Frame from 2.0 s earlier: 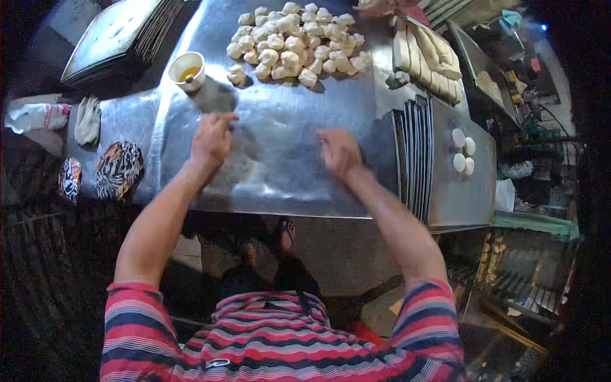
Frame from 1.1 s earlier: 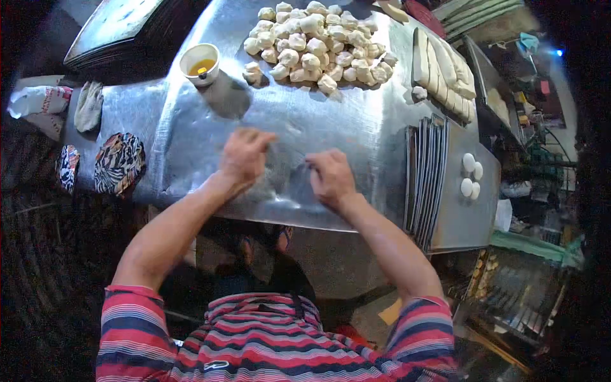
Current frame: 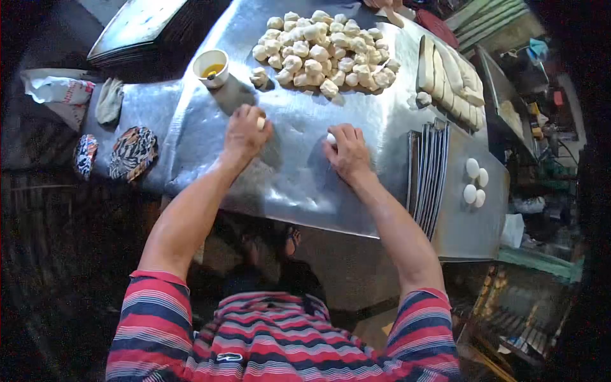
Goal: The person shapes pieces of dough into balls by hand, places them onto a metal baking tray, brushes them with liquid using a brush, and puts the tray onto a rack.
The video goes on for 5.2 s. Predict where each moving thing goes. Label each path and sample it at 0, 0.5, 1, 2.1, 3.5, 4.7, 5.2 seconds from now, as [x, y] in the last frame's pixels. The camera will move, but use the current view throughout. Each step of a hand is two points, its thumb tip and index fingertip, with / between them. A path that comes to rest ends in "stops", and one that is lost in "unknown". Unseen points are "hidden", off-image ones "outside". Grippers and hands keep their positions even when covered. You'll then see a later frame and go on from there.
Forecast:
dough ball: [260, 123] [260, 149] [256, 145] [468, 220] stops
dough ball: [333, 138] [334, 150] [328, 148] [476, 219] stops
dough ball: hidden hidden hidden hidden [240, 161] [230, 148] [261, 137]
dough ball: hidden hidden hidden hidden [328, 185] [333, 178] [329, 156]
left hand: [269, 122]/[265, 115] [276, 112]/[265, 88] [274, 113]/[263, 87] [471, 222]/[470, 211] [251, 162]/[259, 150] [243, 146]/[251, 136] [271, 137]/[283, 126]
right hand: [328, 141]/[331, 131] [332, 128]/[333, 126] [330, 95]/[340, 88] [478, 223]/[482, 213] [318, 186]/[319, 176] [322, 172]/[317, 165] [318, 150]/[313, 143]

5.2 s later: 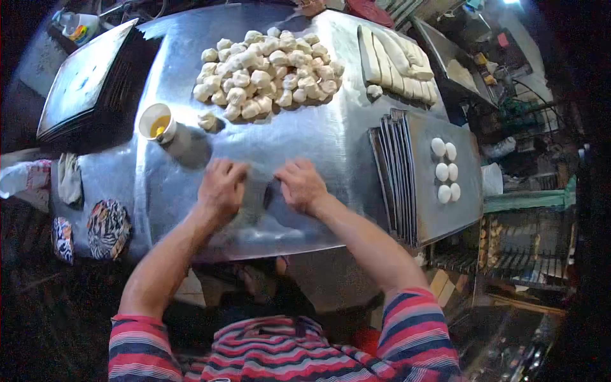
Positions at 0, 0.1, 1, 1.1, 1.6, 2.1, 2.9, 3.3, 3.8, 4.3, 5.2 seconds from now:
dough ball: [226, 183] [222, 155] [212, 157] [218, 180] [226, 188] [226, 191] [225, 186] [451, 163] [462, 154] stops
dough ball: [297, 181] [300, 157] [302, 164] [295, 184] [297, 178] [297, 173] [301, 175] [484, 171] [472, 157] stops
left hand: [235, 180]/[244, 167] [229, 155]/[238, 141] [223, 153]/[227, 142] [228, 170]/[232, 160] [236, 184]/[229, 182] [230, 152]/[214, 129] [220, 191]/[209, 178] [448, 167]/[450, 152] [463, 154]/[458, 143] [401, 238]/[393, 211] [281, 294]/[278, 287]
right hand: [285, 179]/[278, 174] [289, 159]/[281, 151] [290, 163]/[287, 158] [282, 185]/[280, 179] [292, 181]/[292, 171] [285, 140]/[291, 137] [302, 178]/[306, 168] [480, 172]/[481, 163] [473, 158]/[472, 151] [488, 198]/[486, 194] [338, 276]/[331, 275]

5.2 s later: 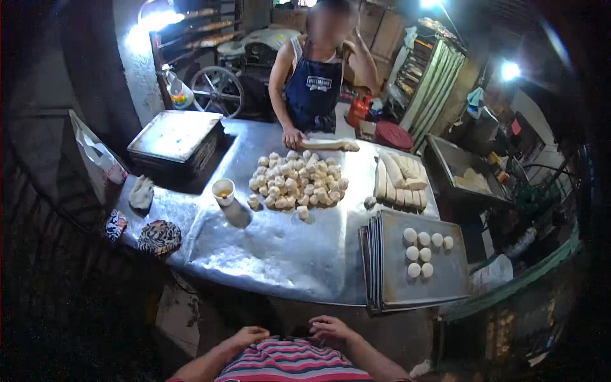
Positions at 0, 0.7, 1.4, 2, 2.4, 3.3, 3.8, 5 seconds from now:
light blue towel: hidden hidden hidden [508, 362] outside [295, 357] [390, 377] outside
left hand: [267, 331]/[267, 329] [328, 335]/[334, 325] unknown
right hand: [315, 323]/[310, 324] [333, 356]/[334, 354] [349, 330]/[352, 329] [495, 367]/[498, 346] outside/[488, 380] outside outside outside

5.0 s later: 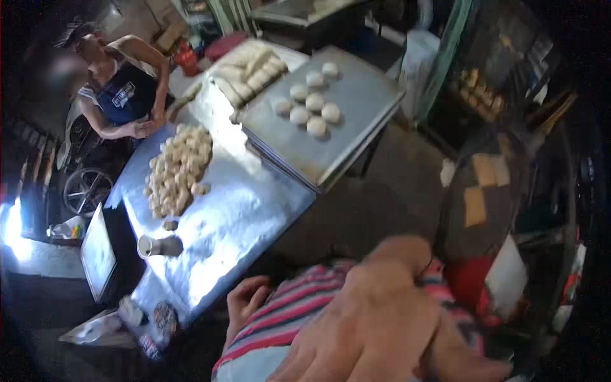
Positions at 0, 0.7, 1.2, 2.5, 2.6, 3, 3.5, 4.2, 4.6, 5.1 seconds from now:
dough ball: hidden hidden hidden [204, 272] [189, 259] [194, 261] [181, 250] [196, 266] [198, 265] [186, 250]
dough ball: hidden hidden hidden [218, 233] [207, 223] [210, 225] [206, 203] [210, 222] [204, 223] [195, 215]
light blue towel: [258, 367] [440, 235] hidden [228, 290] stops
left hand: [263, 288]/[263, 279] [310, 274]/[311, 267] [231, 255]/[230, 250] [205, 267]/[203, 261] [190, 252]/[188, 246] [193, 256]/[189, 246] [181, 246]/[178, 235] [194, 259]/[193, 253] [197, 257]/[192, 248] [186, 243]/[182, 238]
right hand: outside [545, 260]/[534, 254] [278, 252]/[271, 247] [225, 235]/[221, 232] [214, 224]/[211, 222] [218, 225]/[215, 223] [214, 210]/[210, 209] [219, 230]/[213, 226] [217, 227]/[208, 225] [209, 216]/[205, 215]

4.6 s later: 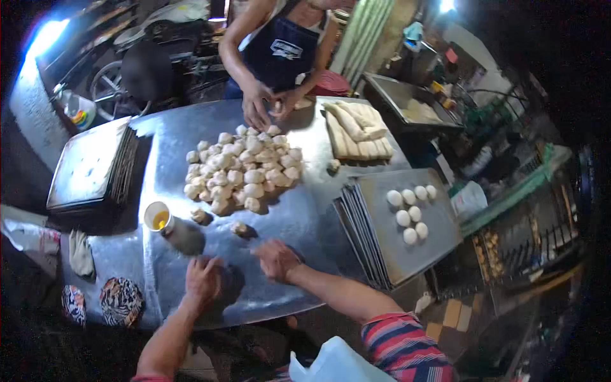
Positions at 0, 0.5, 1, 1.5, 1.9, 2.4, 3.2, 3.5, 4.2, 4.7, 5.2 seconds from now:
dough ball: [206, 278] [205, 256] [193, 264] [204, 279] [206, 280] [245, 276] [427, 209] stops
dough ball: [273, 258] [263, 237] [275, 255] [274, 253] [274, 252] [322, 271] [434, 208] stops
dough ball: hidden hidden hidden hidden hidden hidden hidden hidden [258, 207] [221, 273] [192, 301]
dough ball: hidden hidden hidden hidden hidden hidden hidden hidden [286, 197] [286, 228] [310, 254]
left hand: [212, 271]/[215, 259] [214, 252]/[214, 243] [201, 257]/[193, 251] [204, 252]/[184, 240] [204, 251]/[183, 236] [252, 274]/[243, 266] [425, 200]/[420, 187] [436, 214]/[433, 202] [278, 210]/[271, 201] [217, 277]/[216, 267] [199, 292]/[200, 286]
right hand: [264, 260]/[255, 252] [257, 241]/[252, 237] [275, 260]/[269, 252] [256, 230]/[260, 224] [251, 217]/[258, 207] [333, 271]/[332, 252] [435, 195]/[434, 186] [443, 207]/[442, 199] [363, 200]/[361, 197] [288, 225]/[289, 220] [295, 253]/[298, 252]

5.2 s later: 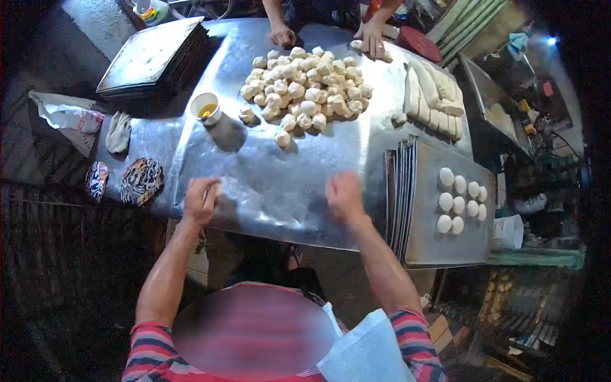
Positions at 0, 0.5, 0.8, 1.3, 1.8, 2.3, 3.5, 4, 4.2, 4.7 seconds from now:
dough ball: [207, 195] [214, 179] [224, 156] [217, 165] [238, 173] [245, 155] [241, 173] [234, 171] [237, 169] [441, 223]
dough ball: [342, 192] [329, 200] [329, 170] [326, 185] [309, 185] [310, 161] [317, 174] [309, 174] [313, 175] [471, 233]
left hand: [218, 188]/[221, 183] [222, 171]/[228, 163] [233, 155]/[241, 146] [227, 159]/[233, 148] [245, 168]/[253, 157] [253, 154]/[262, 143] [249, 142]/[240, 124] [249, 141]/[236, 124] [241, 143]/[236, 134] [436, 229]/[442, 213]
right hand: [328, 184]/[332, 185] [316, 192]/[313, 188] [316, 168]/[312, 162] [317, 175]/[312, 170] [303, 181]/[299, 174] [302, 160]/[299, 156] [311, 148]/[316, 146] [309, 139]/[314, 132] [313, 141]/[317, 137] [469, 235]/[475, 226]

